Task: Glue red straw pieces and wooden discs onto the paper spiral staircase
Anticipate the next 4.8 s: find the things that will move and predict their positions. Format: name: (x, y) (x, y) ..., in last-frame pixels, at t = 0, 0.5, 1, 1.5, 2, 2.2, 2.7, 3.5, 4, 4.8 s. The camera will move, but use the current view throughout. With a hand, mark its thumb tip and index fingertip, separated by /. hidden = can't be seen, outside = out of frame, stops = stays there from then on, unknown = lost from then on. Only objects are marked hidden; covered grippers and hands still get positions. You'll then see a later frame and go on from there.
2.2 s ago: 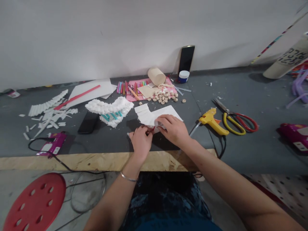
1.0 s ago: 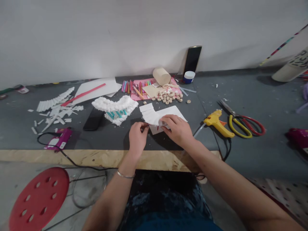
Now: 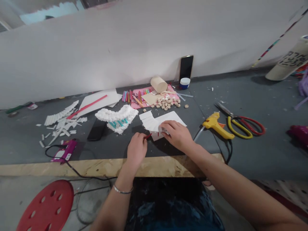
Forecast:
white paper spiral staircase: (161, 124) (160, 123) (161, 123) (161, 123) (160, 123) (160, 123) (160, 124) (163, 123) (165, 122) (165, 119)
left hand: (144, 139)/(147, 139) (149, 139)/(150, 139) (152, 136)/(154, 135) (153, 136)/(154, 135) (153, 135)/(155, 134) (153, 135)/(155, 134) (151, 137)/(153, 134) (155, 142)/(158, 139) (156, 144)/(161, 139) (159, 145)/(162, 136)
right hand: (164, 131)/(160, 128) (164, 131)/(161, 127) (164, 131)/(161, 127) (164, 131)/(160, 127) (164, 131)/(161, 127) (164, 132)/(161, 127) (167, 132)/(160, 126) (186, 124)/(180, 116) (188, 122)/(180, 114) (186, 118)/(179, 111)

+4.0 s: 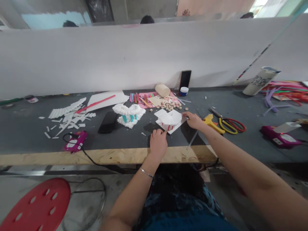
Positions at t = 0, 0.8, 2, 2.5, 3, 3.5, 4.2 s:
left hand: (164, 136)/(167, 133) (166, 137)/(168, 130) (167, 127)/(165, 127) stops
right hand: (188, 121)/(181, 114) (187, 117)/(181, 112) (183, 116)/(179, 111) (182, 116)/(180, 111) (208, 115)/(206, 111) (209, 123)/(209, 116) (179, 124)/(172, 121)

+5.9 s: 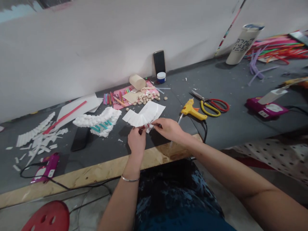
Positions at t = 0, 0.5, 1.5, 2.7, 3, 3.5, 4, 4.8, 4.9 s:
short red straw piece: (144, 127) (149, 126) (150, 127) (151, 132) (150, 132) (150, 132) (158, 137) (151, 138) (151, 139)
left hand: (144, 129)/(144, 128) (144, 129)/(143, 128) (145, 129)/(143, 129) (144, 130)/(144, 129) (144, 129)/(144, 128) (144, 130)/(144, 129) (145, 137)/(146, 138) (150, 136)/(152, 140) (150, 137)/(152, 142)
right hand: (156, 126)/(152, 125) (151, 127)/(151, 125) (152, 129)/(153, 128) (155, 136)/(152, 137) (154, 137)/(150, 135) (154, 137)/(150, 135) (158, 143)/(162, 147) (207, 108)/(210, 106) (208, 109)/(211, 107)

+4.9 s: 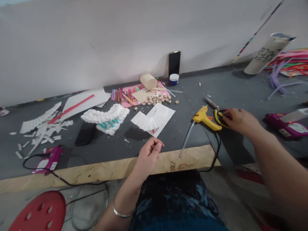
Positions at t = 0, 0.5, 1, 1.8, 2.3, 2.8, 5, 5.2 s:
short red straw piece: (162, 144) (161, 140) (158, 145) (160, 146) (159, 144) (168, 144) (156, 140) (154, 139)
scissors with red and yellow handles: (221, 114) (235, 127) (187, 158) (189, 162) (190, 161) (220, 123) (219, 112) (219, 112)
yellow hot glue gun: (205, 118) (205, 118) (205, 118) (205, 118) (205, 118) (205, 118) (212, 118) (189, 148)
left hand: (162, 142)/(162, 147) (159, 138)/(161, 144) (157, 145)/(160, 150) (160, 146)/(161, 154) (162, 146)/(162, 153) (165, 144)/(169, 148) (156, 141)/(158, 141) (155, 140)/(156, 140)
right hand: (222, 118)/(224, 116) (221, 136)/(222, 124) (178, 175)/(181, 155) (180, 178)/(182, 161) (181, 180)/(187, 165) (209, 125)/(216, 120) (200, 133)/(195, 137) (185, 156)/(184, 159)

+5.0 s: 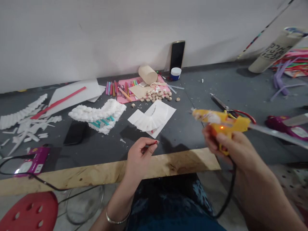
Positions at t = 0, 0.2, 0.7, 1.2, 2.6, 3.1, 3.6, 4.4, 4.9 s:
yellow hot glue gun: (223, 123) (195, 156) (198, 166) (199, 166) (198, 183) (195, 183) stops
left hand: (156, 144)/(158, 144) (155, 143)/(156, 143) (156, 145)/(159, 144) (157, 145)/(160, 144) (151, 136)/(150, 140) (152, 136)/(152, 141) (153, 137)/(152, 142) stops
right hand: (207, 139)/(199, 141) (191, 166)/(187, 166) (185, 176)/(191, 177) (185, 176)/(191, 176) (184, 194)/(186, 181) (181, 194)/(186, 182) (180, 194)/(188, 183) (180, 190)/(185, 182) (180, 190)/(184, 182)

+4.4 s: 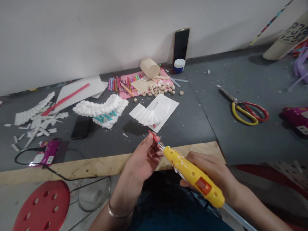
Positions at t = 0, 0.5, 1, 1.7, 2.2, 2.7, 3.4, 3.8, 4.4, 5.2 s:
short red straw piece: (154, 137) (154, 137) (155, 137) (136, 131) (101, 132) (57, 143) (165, 138) (166, 135) (159, 125) (157, 125)
yellow hot glue gun: (194, 176) (193, 176) (195, 176) (222, 151) (211, 106) (216, 108) stops
left hand: (155, 131)/(154, 136) (155, 131)/(154, 136) (155, 132)/(154, 136) (137, 128)/(135, 131) (105, 131)/(104, 129) (82, 143)/(80, 143) (163, 139)/(165, 136) (163, 139)/(162, 132) (152, 140)/(154, 130) (153, 140)/(156, 130)
right hand: (179, 182)/(185, 174) (179, 181)/(184, 174) (180, 180)/(186, 175) (205, 152)/(211, 151) (209, 113)/(214, 109) (195, 122)/(195, 123) (167, 139)/(166, 142) (168, 133)/(167, 134) (162, 126)/(160, 127) (161, 126)/(159, 126)

